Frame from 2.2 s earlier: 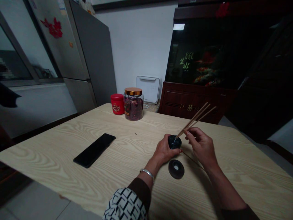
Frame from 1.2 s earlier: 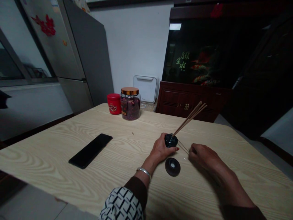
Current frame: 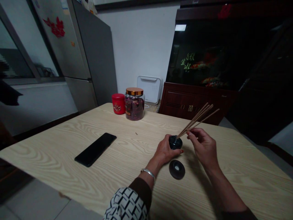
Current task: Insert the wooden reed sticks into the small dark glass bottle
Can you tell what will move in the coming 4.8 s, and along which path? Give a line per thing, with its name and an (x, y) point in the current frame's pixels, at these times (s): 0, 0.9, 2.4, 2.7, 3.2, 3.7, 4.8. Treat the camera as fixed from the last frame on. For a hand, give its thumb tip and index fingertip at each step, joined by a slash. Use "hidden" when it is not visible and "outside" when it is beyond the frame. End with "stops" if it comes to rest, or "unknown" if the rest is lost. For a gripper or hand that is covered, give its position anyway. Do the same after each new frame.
small dark glass bottle: (175, 144) (175, 135) (190, 142) (190, 142) (190, 142) (175, 130) (173, 147)
left hand: (184, 152)/(174, 139) (174, 150)/(165, 131) unknown
right hand: (189, 132)/(188, 132) (174, 135)/(176, 128) unknown

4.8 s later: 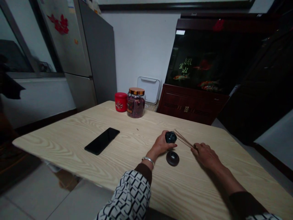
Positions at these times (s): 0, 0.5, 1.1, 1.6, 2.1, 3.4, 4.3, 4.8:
small dark glass bottle: (171, 139) (171, 138) (171, 139) (171, 138) (170, 138) (169, 139) (181, 146) (181, 146)
round dark brown lid: (173, 158) (174, 158) (174, 129) (173, 129) (172, 130) (172, 130) (185, 135) (185, 135)
left hand: (177, 146)/(171, 133) (177, 145)/(171, 134) (177, 146)/(170, 135) (176, 146)/(171, 134) (177, 146)/(171, 134) (177, 149)/(167, 131) (177, 85)/(174, 117) (171, 104)/(170, 125)
right hand: (193, 149)/(194, 148) (172, 165)/(170, 151) (173, 130)/(178, 129) (169, 132)/(172, 127) (179, 123)/(178, 119) (176, 133)/(177, 128) (255, 90)/(237, 125) (210, 109)/(201, 132)

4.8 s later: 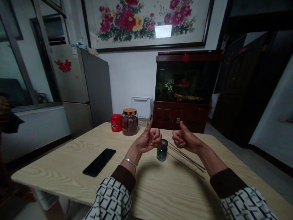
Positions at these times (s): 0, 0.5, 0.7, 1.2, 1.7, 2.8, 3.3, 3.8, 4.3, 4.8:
left hand: (151, 122)/(153, 138) (168, 154)/(166, 149) (167, 154)/(165, 148) stops
right hand: (180, 122)/(179, 140) (154, 142)/(165, 141) (156, 143)/(165, 141) (163, 148)/(157, 135) (162, 148)/(155, 137) (164, 149)/(156, 138) (163, 145)/(159, 140) (157, 146)/(160, 137) (166, 146)/(158, 144) (157, 145)/(161, 137)

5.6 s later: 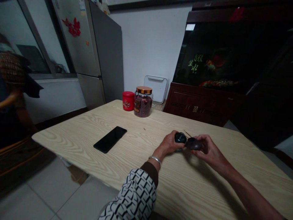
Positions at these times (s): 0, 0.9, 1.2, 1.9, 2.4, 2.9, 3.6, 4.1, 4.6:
round dark brown lid: (195, 144) (186, 161) stops
wooden reed stick: hidden hidden (206, 149) (203, 114) (191, 119) (187, 118) stops
wooden reed stick: hidden hidden hidden hidden hidden (204, 151) (222, 127) (214, 118) (196, 118)
right hand: (192, 148)/(197, 139) (206, 157)/(204, 161) (203, 150)/(203, 152) (194, 122)/(195, 124) (188, 132)/(187, 134) (203, 148)/(203, 150) (219, 128)/(219, 128) (204, 123)/(204, 123) (199, 134)/(196, 135)

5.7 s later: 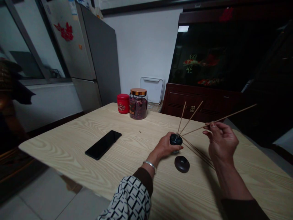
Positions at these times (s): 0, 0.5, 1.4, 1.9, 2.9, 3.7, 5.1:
wooden reed stick: (217, 120) (198, 120) (190, 120) (190, 120) (190, 120) (190, 120) hidden
wooden reed stick: hidden hidden (199, 151) (216, 127) (191, 120) (194, 121) hidden
wooden reed stick: hidden hidden hidden hidden hidden (202, 151) (221, 124)
right hand: (211, 123)/(213, 124) (191, 126)/(192, 126) (198, 148)/(197, 150) (212, 130)/(212, 128) (184, 131)/(184, 132) (201, 144)/(200, 147) (205, 128)/(208, 127)

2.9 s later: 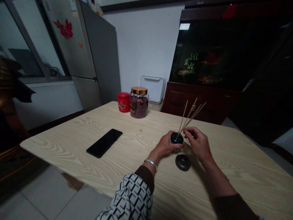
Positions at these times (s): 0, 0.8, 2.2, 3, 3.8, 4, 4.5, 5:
wooden reed stick: hidden (202, 150) (223, 123) (195, 118) stops
wooden reed stick: hidden hidden (200, 156) (200, 156) (205, 136) (214, 126) (213, 118) (189, 115)
right hand: (186, 130)/(185, 131) (201, 143)/(201, 146) (207, 126)/(210, 126) (194, 144)/(194, 144) (205, 134)/(204, 131) (208, 130)/(210, 128) (199, 126)/(200, 125) (183, 130)/(183, 131)

